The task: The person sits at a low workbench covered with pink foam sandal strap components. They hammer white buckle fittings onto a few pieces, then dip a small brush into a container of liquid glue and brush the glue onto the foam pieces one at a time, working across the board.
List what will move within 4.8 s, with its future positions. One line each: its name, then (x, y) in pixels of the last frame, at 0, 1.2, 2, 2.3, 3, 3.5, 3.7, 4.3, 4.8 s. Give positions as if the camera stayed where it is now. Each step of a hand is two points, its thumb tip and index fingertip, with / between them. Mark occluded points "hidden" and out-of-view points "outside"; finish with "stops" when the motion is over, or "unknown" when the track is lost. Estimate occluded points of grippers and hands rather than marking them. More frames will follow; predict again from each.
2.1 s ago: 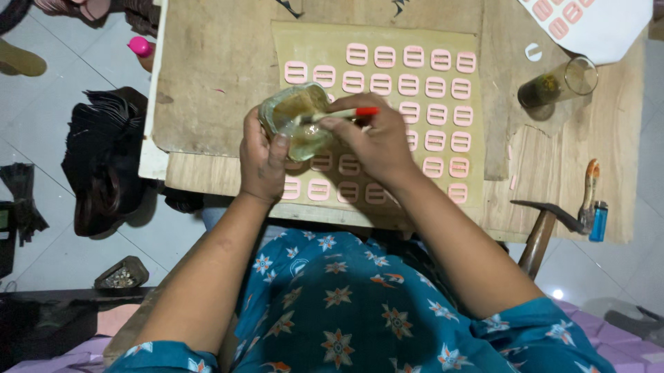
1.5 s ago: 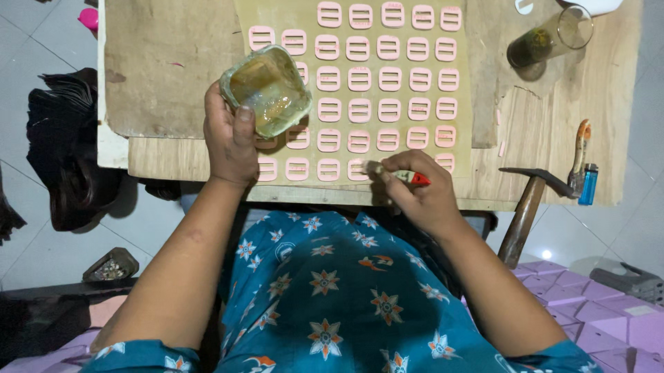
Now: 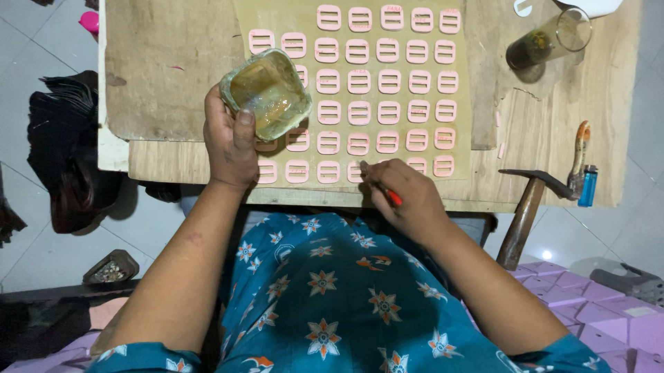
small brush with red-tipped handle: (382, 184) (397, 200) (402, 176) (369, 181) (394, 150) (291, 99) (306, 88) (362, 176) (329, 186)
right hand: (369, 192)/(369, 178) (383, 200)/(385, 189) (389, 177)/(394, 174) (365, 182)/(367, 171) (391, 145)/(382, 144) (279, 105)/(279, 87) (304, 100)/(310, 64) (354, 181)/(350, 172) (328, 199)/(317, 185)

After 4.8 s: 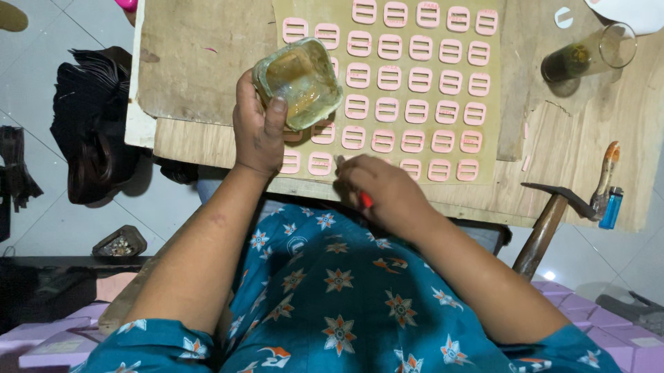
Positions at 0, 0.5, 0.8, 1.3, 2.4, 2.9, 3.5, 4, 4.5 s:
small brush with red-tipped handle: (354, 182) (362, 157) (370, 157) (380, 196) (378, 183) (389, 182) (410, 143) (379, 153) (382, 124)
right hand: (351, 195)/(343, 180) (355, 164)/(358, 153) (361, 165)/(362, 151) (377, 208)/(363, 193) (373, 192)/(363, 180) (380, 187)/(376, 179) (399, 144)/(396, 137) (367, 156)/(367, 146) (371, 130)/(369, 124)

